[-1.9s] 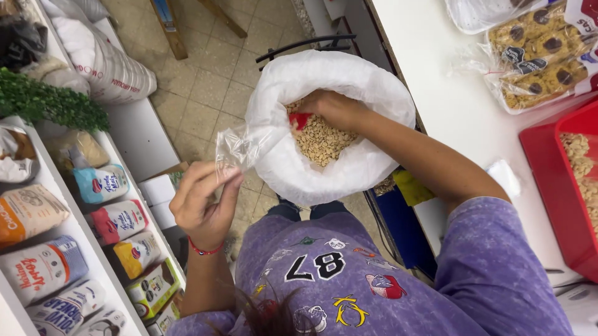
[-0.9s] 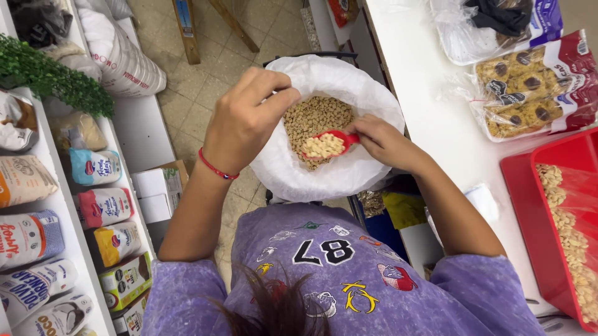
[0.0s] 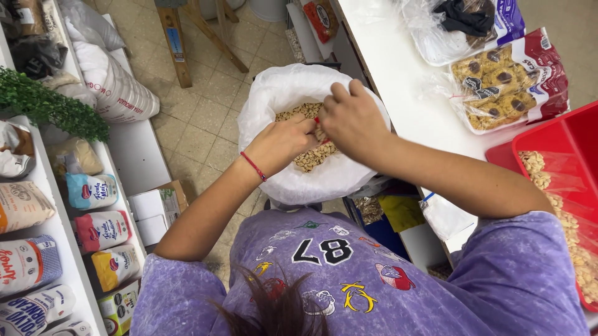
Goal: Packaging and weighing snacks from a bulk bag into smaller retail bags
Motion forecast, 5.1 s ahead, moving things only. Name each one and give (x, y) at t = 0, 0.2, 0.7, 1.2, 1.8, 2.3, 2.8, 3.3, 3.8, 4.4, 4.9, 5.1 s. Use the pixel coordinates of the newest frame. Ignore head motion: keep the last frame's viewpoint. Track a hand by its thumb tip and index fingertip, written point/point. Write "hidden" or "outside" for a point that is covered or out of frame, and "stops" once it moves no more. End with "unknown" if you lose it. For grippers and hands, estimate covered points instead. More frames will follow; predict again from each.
red plastic scoop: (318, 123) (314, 118) (314, 120) (318, 160) (317, 162) (314, 141) (332, 99) (331, 89) (307, 116) (315, 157) (328, 138) (345, 110)
small clear plastic bag: (316, 137) (311, 130) (298, 113) (297, 110) (297, 110) (291, 107) (306, 121) (306, 120) (291, 121) (289, 119) (290, 114) (300, 111)
left hand: (305, 139)/(309, 144) (303, 132)/(307, 139) (287, 122)/(291, 131) (284, 119)/(289, 127) (287, 119)/(287, 125) (284, 107)/(282, 112) (297, 130)/(311, 122) (296, 126)/(296, 132) (290, 119)/(285, 123) (288, 113)/(284, 117) (290, 104)/(289, 110) (291, 117)/(293, 120)
right hand: (330, 120)/(328, 114) (330, 125)/(329, 117) (336, 126)/(327, 122) (337, 153)/(324, 157) (332, 153)/(320, 162) (340, 128)/(330, 133) (358, 76)/(356, 81) (358, 98)/(352, 88) (322, 129)/(309, 114) (336, 147)/(323, 155) (356, 126)/(342, 128) (377, 96)/(367, 95)

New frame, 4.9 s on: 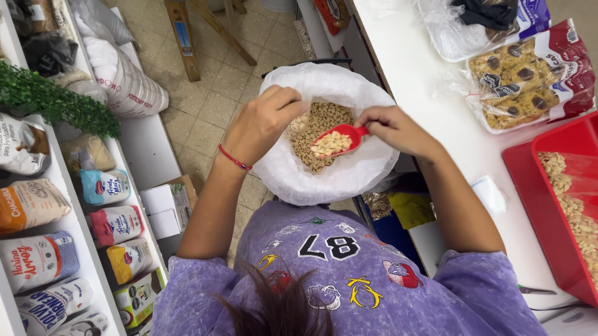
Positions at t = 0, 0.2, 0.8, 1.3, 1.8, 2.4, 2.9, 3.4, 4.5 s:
red plastic scoop: (338, 141) (355, 114) (319, 104) (431, 175) (523, 269) outside outside outside (292, 116)
small clear plastic bag: (300, 119) (309, 117) (314, 129) (368, 156) (518, 302) outside outside outside outside
left hand: (299, 110)/(299, 116) (301, 123)/(302, 126) (306, 131)/(307, 131) (390, 156)/(389, 152) outside/(593, 330) outside outside outside (265, 150)/(266, 101)
right hand: (367, 130)/(353, 131) (389, 99)/(379, 98) (340, 111)/(347, 107) (432, 206)/(379, 172) (490, 287)/(474, 275) outside outside outside (312, 121)/(298, 115)

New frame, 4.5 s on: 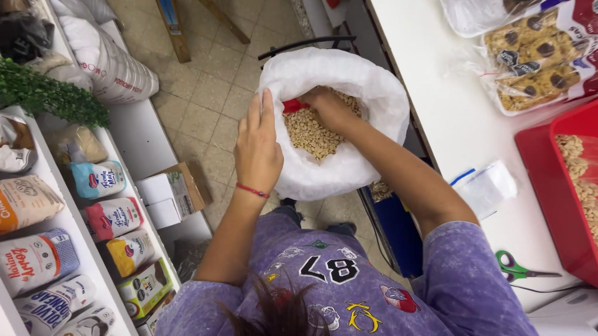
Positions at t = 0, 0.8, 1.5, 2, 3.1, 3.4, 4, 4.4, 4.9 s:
red plastic scoop: (293, 105) (308, 121) (532, 304) outside outside outside outside outside outside
left hand: (267, 146)/(267, 94) (259, 139)/(255, 81) (507, 234)/(563, 232) outside outside outside outside outside outside
right hand: (315, 110)/(300, 103) (337, 118)/(329, 121) outside/(556, 326) outside outside outside outside outside outside

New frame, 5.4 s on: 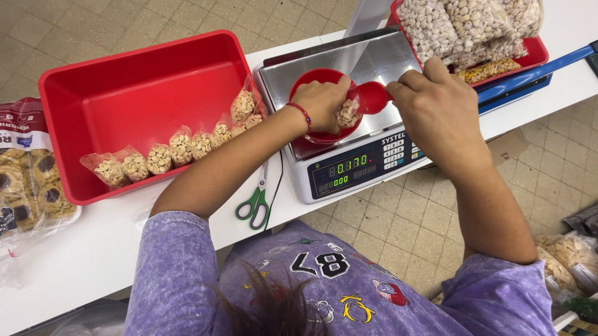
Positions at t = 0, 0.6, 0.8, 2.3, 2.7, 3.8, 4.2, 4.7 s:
red plastic scoop: (370, 98) (368, 98) (365, 100) (440, 149) (400, 123) (435, 125) (468, 145) (469, 134)
small clear plastic bag: (345, 113) (334, 113) (332, 112) (339, 124) stops
left hand: (337, 133)/(344, 93) (340, 130)/(336, 111) (339, 125)/(341, 107) (318, 146)/(313, 105) (334, 151)/(329, 109) (343, 151)/(337, 107) (360, 142)/(355, 96) (378, 148)/(363, 102)
right hand: (406, 89)/(397, 91) (394, 99)/(395, 86) (391, 106)/(390, 94) (460, 166)/(466, 155) (431, 131)/(434, 120) (460, 144)/(465, 132) (484, 164)/(491, 153) (485, 152)/(492, 140)

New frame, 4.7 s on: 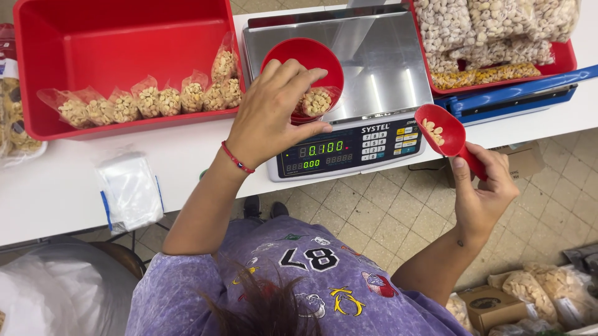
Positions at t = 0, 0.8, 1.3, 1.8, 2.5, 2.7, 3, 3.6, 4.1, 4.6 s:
red plastic scoop: (444, 133) (433, 127) (423, 125) (369, 125) (271, 162) (211, 180) (197, 161) (196, 155) stops
small clear plastic bag: (317, 101) (317, 101) (312, 91) (262, 83) (202, 74) stops
small clear plastic bag: hidden hidden hidden hidden hidden hidden (131, 193) (122, 192) (182, 169) (200, 166)
left hand: (334, 129)/(323, 74) (333, 122)/(328, 79) (324, 82)/(308, 84) unknown
right hand: (456, 155)/(467, 144) (446, 150)/(456, 136) (435, 146)/(445, 133) (385, 142)/(393, 128) (285, 172)/(286, 153) (226, 185)/(224, 172) (213, 166)/(208, 157) (204, 163)/(202, 148) (191, 160)/(193, 160) (229, 175)/(229, 179)

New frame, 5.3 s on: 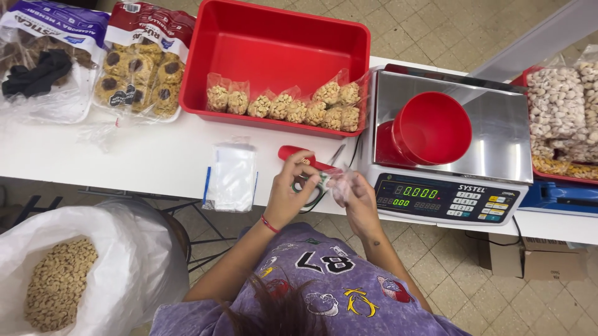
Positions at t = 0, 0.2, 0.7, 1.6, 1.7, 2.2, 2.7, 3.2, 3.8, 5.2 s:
red plastic scoop: (299, 156) (299, 156) (299, 156) (299, 156) (299, 156) (274, 167) (43, 284) (64, 288) (86, 291) outside
small clear plastic bag: (338, 185) (343, 181) (332, 212) (338, 211) (331, 211) (240, 264) outside outside outside outside
left hand: (318, 180)/(315, 154) (321, 183)/(319, 156) (325, 189)/(329, 162) (320, 217)/(320, 214) (315, 220)/(315, 217) (236, 265)/(224, 267) outside outside outside outside
right hand: (342, 182)/(340, 180) (346, 183)/(339, 182) (349, 207)/(333, 211) (318, 191)/(321, 194) (315, 178)/(314, 170) (289, 179)/(290, 170) (69, 276)/(54, 266) (54, 274)/(43, 277) (82, 269)/(90, 276) outside

